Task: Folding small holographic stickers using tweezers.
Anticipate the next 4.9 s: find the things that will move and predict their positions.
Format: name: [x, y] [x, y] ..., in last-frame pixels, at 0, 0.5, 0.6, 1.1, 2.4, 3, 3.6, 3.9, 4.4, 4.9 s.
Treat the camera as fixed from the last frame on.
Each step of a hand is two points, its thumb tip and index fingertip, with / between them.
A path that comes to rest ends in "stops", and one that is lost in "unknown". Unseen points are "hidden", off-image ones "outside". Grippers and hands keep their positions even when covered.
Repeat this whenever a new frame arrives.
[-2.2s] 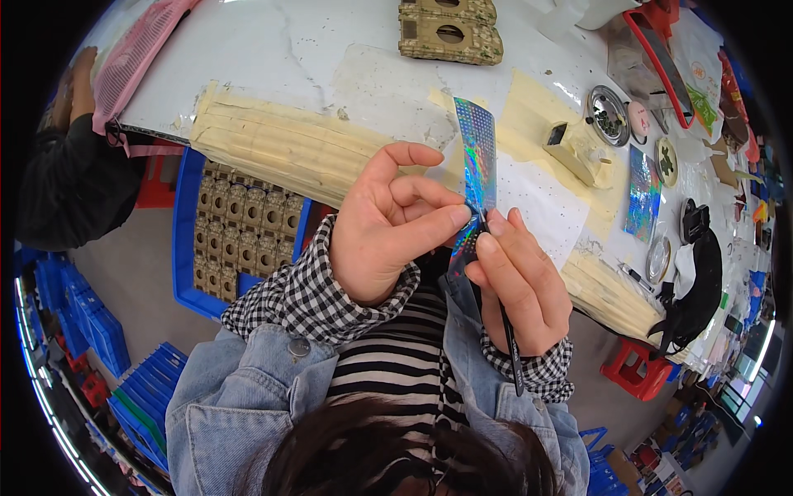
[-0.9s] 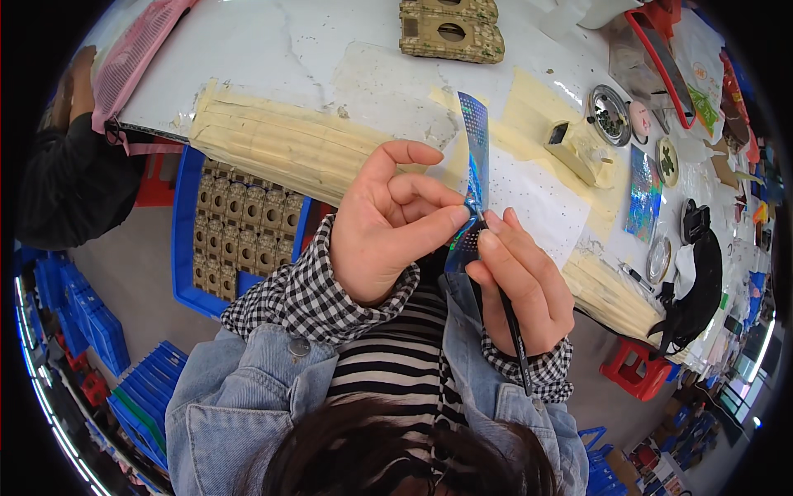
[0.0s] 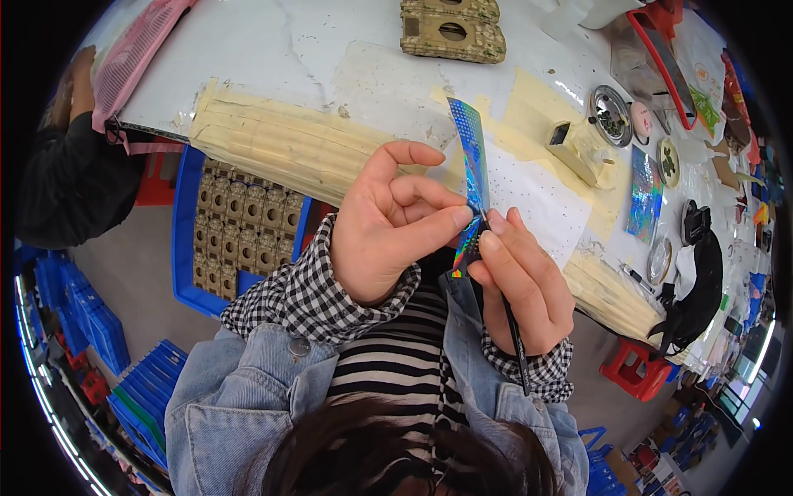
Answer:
holographic sticker sheet: [475, 185] [479, 180] [479, 179] [476, 186] [473, 157] [452, 145] [453, 145] [451, 148] [339, 105] [324, 111]
black tweezers: [509, 310] [513, 308] [515, 308] [509, 309] [497, 308] [497, 308] [501, 307] [517, 304] [521, 279] [513, 268]
left hand: [453, 220]/[435, 160] [455, 217]/[436, 158] [455, 217]/[436, 158] [457, 220]/[440, 163] [460, 215]/[432, 150] [458, 216]/[428, 146] [457, 216]/[427, 152] [449, 213]/[420, 153] [327, 145]/[293, 107] [308, 148]/[282, 110]
right hand: [465, 265]/[484, 233] [468, 262]/[488, 233] [468, 263]/[488, 233] [467, 264]/[488, 235] [460, 284]/[494, 259] [455, 271]/[492, 250] [458, 270]/[491, 248] [467, 268]/[503, 254] [498, 238]/[516, 225] [502, 227]/[512, 217]

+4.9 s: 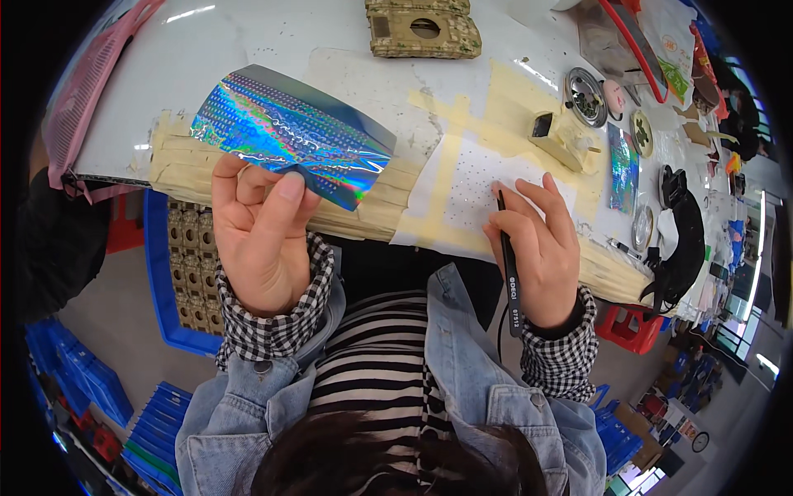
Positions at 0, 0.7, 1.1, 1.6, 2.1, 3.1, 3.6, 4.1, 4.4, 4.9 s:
holographic sticker sheet: [295, 134] [339, 161] [340, 170] [386, 172] [446, 194] [465, 218] [456, 209] [451, 206] [452, 193] [454, 188]
black tweezers: [511, 265] [471, 483] [529, 483] [575, 477] [552, 459] [516, 328] [512, 328] [509, 324] [500, 327] [488, 328]
left hand: [285, 179]/[246, 139] [305, 212]/[268, 153] [316, 221]/[277, 160] [361, 223]/[325, 159] [415, 237]/[379, 169] [448, 240]/[416, 182] [444, 241]/[410, 186] [441, 241]/[406, 187] [437, 234]/[408, 189] [433, 228]/[409, 187]
right hand: [494, 226]/[504, 216] outside outside [624, 477]/outside [630, 447]/[570, 467] [477, 286]/[495, 272] [472, 288]/[487, 272] [469, 282]/[484, 266] [464, 285]/[478, 267] [453, 295]/[464, 274]

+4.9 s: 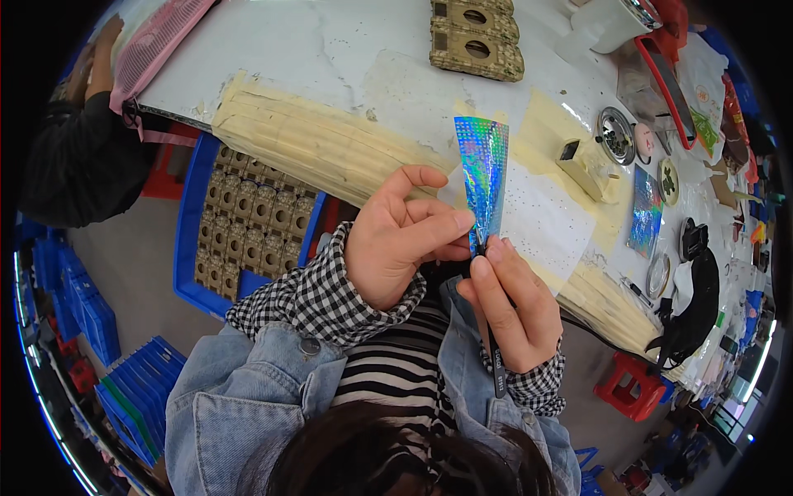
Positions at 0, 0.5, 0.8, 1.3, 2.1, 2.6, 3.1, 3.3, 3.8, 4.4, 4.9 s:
holographic sticker sheet: [482, 186] [482, 184] [484, 186] [481, 183] [480, 182] [482, 183] [479, 184] [477, 183] [504, 238] [511, 289] [527, 308]
black tweezers: [491, 320] [490, 318] [494, 318] [497, 317] [496, 316] [497, 316] [501, 318] [500, 318] [577, 297] [561, 334] [570, 351]
left hand: [457, 214]/[443, 181] [456, 214]/[443, 181] [457, 213]/[442, 180] [458, 212]/[440, 178] [458, 214]/[438, 179] [457, 217]/[438, 179] [458, 219]/[437, 178] [459, 218]/[438, 176] [460, 254]/[481, 197] [477, 284]/[480, 270] [502, 297]/[506, 288]
right hand: [464, 284]/[477, 259] [463, 283]/[477, 256] [463, 285]/[479, 255] [465, 284]/[481, 251] [463, 285]/[479, 251] [463, 287]/[479, 253] [465, 287]/[479, 255] [463, 286]/[479, 255] [559, 271]/[568, 261] [517, 299]/[554, 315] [538, 315]/[564, 331]

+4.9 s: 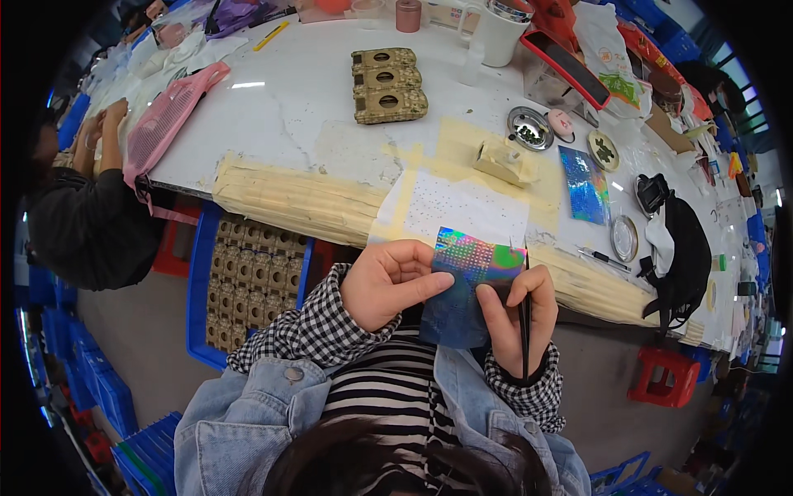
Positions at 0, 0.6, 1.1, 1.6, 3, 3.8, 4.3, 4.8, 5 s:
holographic sticker sheet: [470, 285] [452, 284] [443, 280] [431, 234] [417, 224] [412, 232] stops
black tweezers: [525, 315] [515, 317] [505, 322] [500, 295] [461, 273] [460, 282] [455, 285] [446, 293] [447, 293]
left hand: [442, 279]/[447, 273] [420, 265]/[432, 255] [423, 284]/[434, 276] [417, 239]/[425, 232] [416, 228]/[421, 222] [414, 236]/[418, 229] [412, 239]/[417, 235] [411, 232]/[415, 231] [410, 233]/[416, 231]
right hand: [483, 290]/[512, 296] [479, 291]/[503, 300] [469, 292]/[493, 297] [506, 337]/[502, 264] [430, 260]/[438, 228] [428, 265]/[436, 235] [424, 265]/[433, 238] [418, 276]/[422, 247] [418, 275]/[423, 246]

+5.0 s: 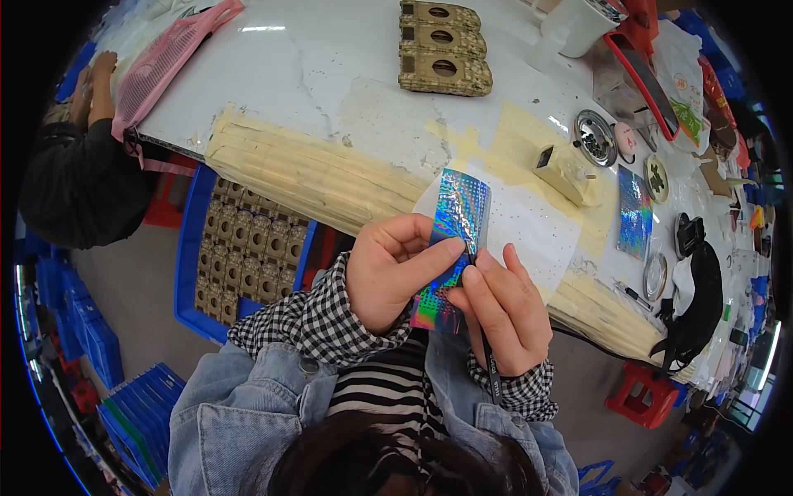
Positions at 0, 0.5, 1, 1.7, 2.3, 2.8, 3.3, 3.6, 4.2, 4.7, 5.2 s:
holographic sticker sheet: [452, 247] [443, 233] [401, 203] [429, 227] [438, 234] stops
black tweezers: [484, 327] [511, 325] [496, 305] [536, 313] [490, 315] [490, 314] [478, 317] [473, 317] [475, 319] [484, 319] [475, 318]
left hand: [452, 246]/[459, 244] [426, 224]/[434, 221] [380, 194]/[390, 183] [418, 222]/[418, 194] [438, 240]/[421, 191] stops
right hand: [451, 296]/[468, 269] [472, 293]/[494, 269] [470, 271]/[486, 250] [483, 300]/[511, 265] [441, 301]/[467, 255] [441, 298]/[470, 253] [438, 289]/[461, 253] [438, 290]/[449, 258] [438, 292]/[447, 261] [446, 296]/[459, 263] [438, 293]/[450, 258]

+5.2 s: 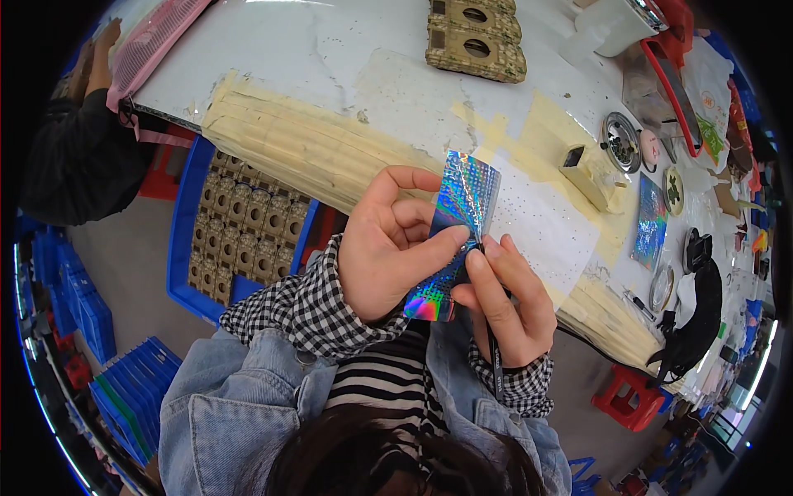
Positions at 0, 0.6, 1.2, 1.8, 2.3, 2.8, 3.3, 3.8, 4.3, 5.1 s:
holographic sticker sheet: [457, 233] [455, 233] [456, 232] [453, 232] [453, 231] [453, 231] [413, 194] [414, 198] [429, 198] [462, 247]
black tweezers: [489, 321] [490, 321] [495, 320] [491, 319] [493, 319] [494, 319] [499, 307] [497, 306] [526, 319] [546, 370]

